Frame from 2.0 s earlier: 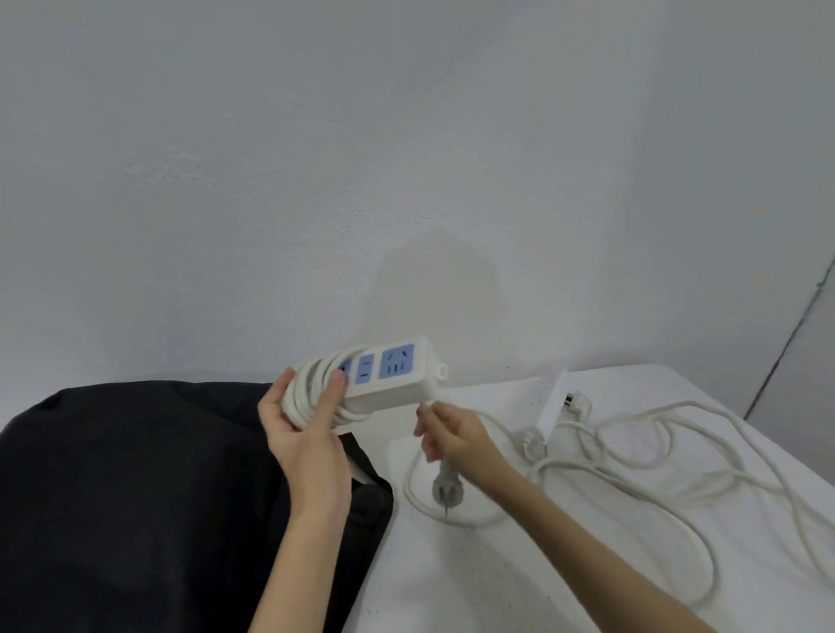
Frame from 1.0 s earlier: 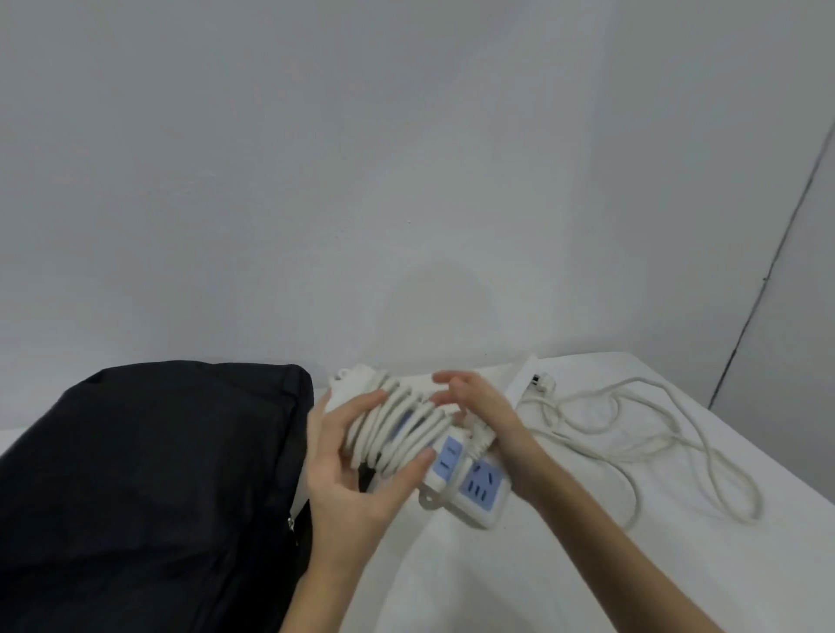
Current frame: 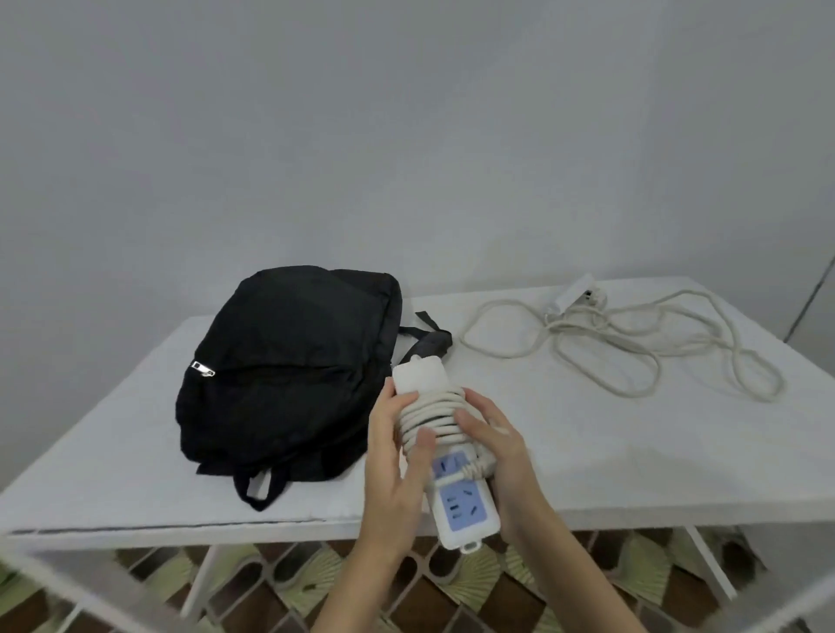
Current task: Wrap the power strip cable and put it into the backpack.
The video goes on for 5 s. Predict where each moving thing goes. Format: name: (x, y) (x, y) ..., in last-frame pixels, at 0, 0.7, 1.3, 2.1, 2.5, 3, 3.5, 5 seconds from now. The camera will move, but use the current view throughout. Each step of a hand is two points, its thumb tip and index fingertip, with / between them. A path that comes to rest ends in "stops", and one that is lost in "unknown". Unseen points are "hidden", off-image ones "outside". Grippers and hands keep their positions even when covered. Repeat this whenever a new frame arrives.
white power strip with blue sockets: (442, 450) (310, 390) (316, 358) (306, 323) (304, 325) hidden hidden hidden
all-white power strip with long cable: (571, 296) (571, 296) (571, 296) (571, 296) (571, 296) (571, 296) (571, 296) (478, 260)
black backpack: (294, 372) (332, 391) (359, 399) (369, 373) (364, 384) (332, 386) (297, 363) (297, 363)
left hand: (437, 422)/(430, 388) (249, 365)/(231, 356) (266, 329)/(250, 294) (236, 262)/(238, 266) (277, 285)/(267, 269) (313, 385)/(315, 365) (457, 277)/(452, 266) (495, 249)/(477, 241)
right hand: (450, 418)/(444, 393) (319, 374)/(315, 377) (315, 332)/(317, 343) (316, 289)/(328, 298) (303, 331)/(332, 326) (390, 355)/(377, 350) (598, 331)/(584, 327) (555, 252)/(555, 265)

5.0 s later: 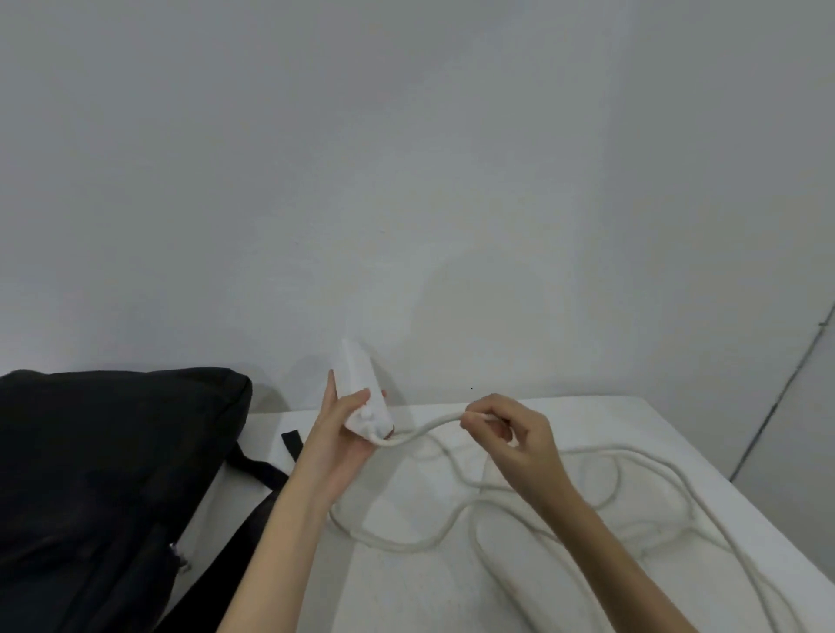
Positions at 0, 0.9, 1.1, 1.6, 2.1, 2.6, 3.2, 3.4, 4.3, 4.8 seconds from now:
all-white power strip with long cable: (363, 389) (442, 535) (457, 547) (348, 354) (436, 417) (407, 397) (347, 367) (341, 362) (369, 388) (410, 384)
left hand: (375, 393)/(365, 359) (414, 476)/(422, 436) (411, 496)/(441, 443) (304, 371)/(289, 347) (430, 432)/(397, 378) (371, 390)/(359, 383) (313, 377)/(319, 385) (315, 374)/(305, 381) (364, 391)/(319, 366) (373, 392)/(356, 372)
right hand: (466, 415)/(467, 431) (435, 324)/(430, 332) (406, 368)/(417, 391) (435, 467)/(440, 454) (447, 340)/(468, 332) (465, 378)/(469, 391) (388, 471)/(389, 459) (408, 473)/(408, 471) (401, 407)/(425, 426) (452, 347)/(470, 351)

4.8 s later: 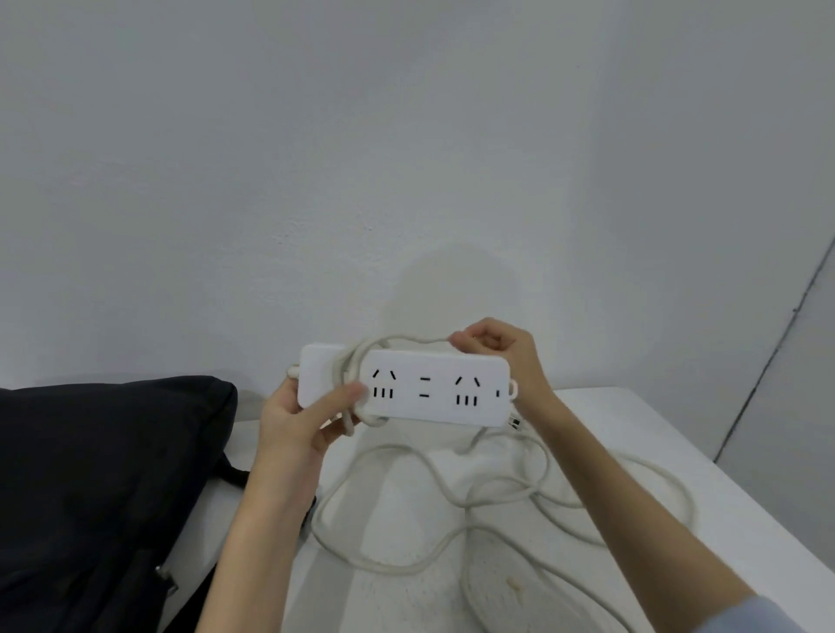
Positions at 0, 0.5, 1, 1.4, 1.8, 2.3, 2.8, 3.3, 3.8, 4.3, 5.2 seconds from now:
all-white power strip with long cable: (404, 385) (318, 372) (382, 393) (409, 405) (416, 401) (415, 439) (402, 412) (415, 397) (389, 394) (350, 386) (337, 400)
left hand: (370, 396)/(349, 376) (302, 384)/(286, 393) (362, 393)/(336, 385) (391, 402)/(362, 392) (333, 385)/(336, 371) (450, 470)/(421, 367) (393, 419)/(386, 352) (391, 406)/(394, 346) (396, 403)/(382, 371) (377, 397)/(349, 397) (364, 405)/(320, 392)
right hand: (447, 345)/(465, 349) (382, 464)/(376, 450) (388, 369)/(414, 330) (413, 362)/(455, 406) (433, 362)/(462, 409) (407, 399)/(453, 424) (451, 408)/(451, 406) (481, 330)/(481, 326) (451, 362)/(458, 372) (400, 432)/(396, 421) (449, 462)/(479, 468)

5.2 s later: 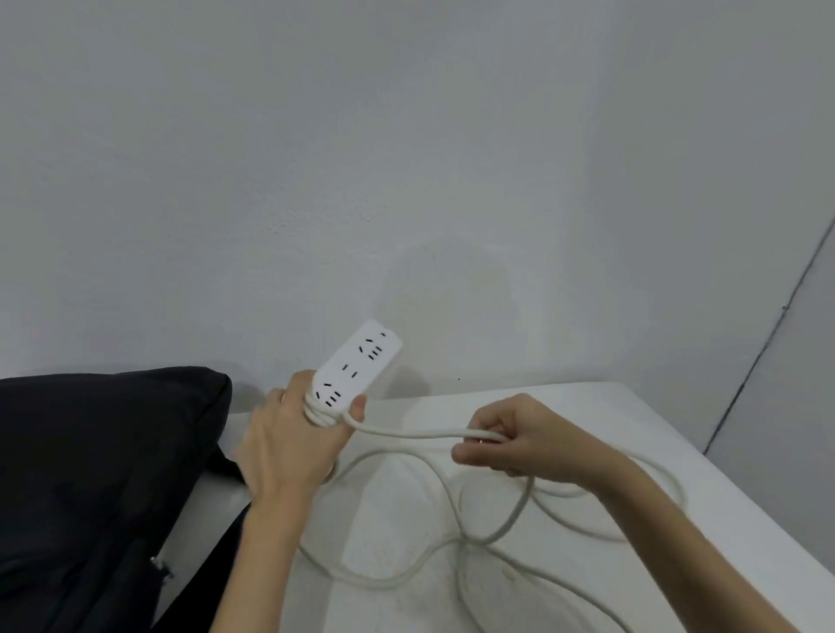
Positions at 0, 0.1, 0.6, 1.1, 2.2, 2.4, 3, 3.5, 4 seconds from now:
all-white power strip with long cable: (335, 390) (360, 398) (423, 408) (322, 385) (364, 398) (350, 392) (412, 399) (298, 393) (380, 408)
left hand: (363, 396)/(317, 383) (383, 413)/(349, 391) (415, 416)/(414, 355) (298, 362)/(309, 366) (390, 409)/(354, 378) (375, 396)/(341, 375) (410, 435)/(404, 346) (304, 382)/(289, 372) (408, 426)/(363, 387)
right hand: (449, 452)/(478, 459) (459, 411)/(475, 413) (436, 381)/(441, 378) (466, 405)/(476, 412) (389, 435)/(394, 430) (425, 529)/(444, 522) (435, 354)/(440, 353) (449, 387)/(456, 396) (352, 440)/(382, 454)

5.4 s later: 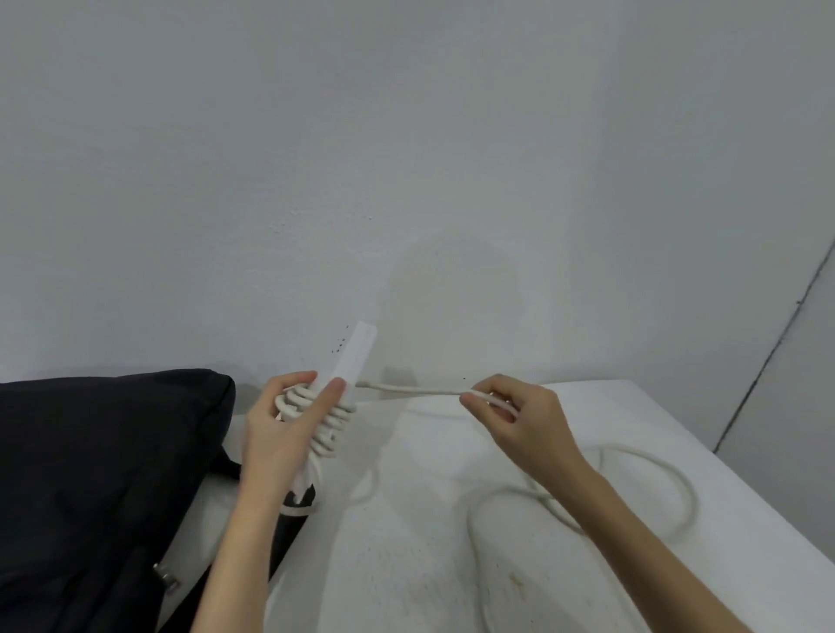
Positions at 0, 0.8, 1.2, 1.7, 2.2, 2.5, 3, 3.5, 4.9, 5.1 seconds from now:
all-white power strip with long cable: (326, 402) (345, 406) (434, 431) (379, 398) (400, 435) (417, 430) (421, 430) (314, 408) (426, 456) (429, 445)
left hand: (338, 386)/(322, 374) (386, 415)/(337, 385) (468, 471)/(426, 343) (403, 380)/(364, 351) (443, 480)/(409, 405) (444, 439)/(417, 402) (438, 449)/(416, 348) (319, 380)/(299, 377) (450, 448)/(437, 406) (435, 412)/(434, 364)
right hand: (456, 393)/(473, 412) (432, 509)/(460, 515) (466, 338)/(502, 336) (443, 467)/(472, 486) (453, 430)/(461, 435) (422, 444)/(430, 448) (469, 371)/(473, 382) (472, 468)/(478, 472) (492, 330)/(494, 339) (465, 390)/(475, 405)

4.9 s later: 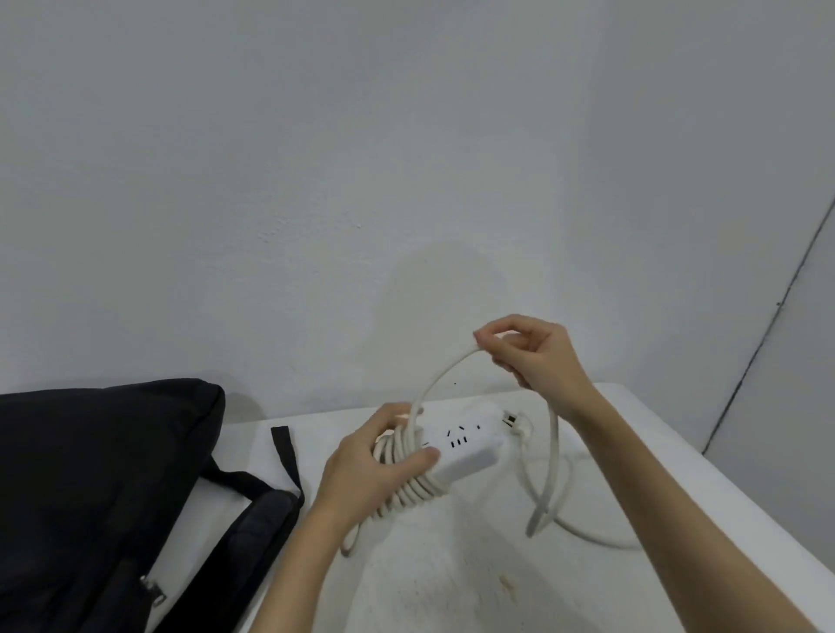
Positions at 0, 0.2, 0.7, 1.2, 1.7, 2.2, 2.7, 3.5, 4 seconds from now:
all-white power strip with long cable: (415, 461) (418, 449) (302, 422) (368, 429) (362, 433) (400, 429) (336, 437) (395, 438) (357, 443)
left hand: (438, 452)/(426, 411) (422, 417)/(421, 369) (285, 377)/(289, 393) (425, 453)/(369, 394) (403, 433)/(370, 398) (417, 394)/(407, 372) (370, 410)/(341, 397) (431, 432)/(408, 394) (389, 423)/(373, 400)
right hand: (478, 334)/(480, 344) (454, 395)/(464, 409) (427, 461)/(426, 469) (417, 404)/(417, 420) (430, 492)/(439, 485) (429, 397)/(436, 410) (445, 440)/(447, 448) (410, 415)/(403, 437) (478, 384)/(479, 381)

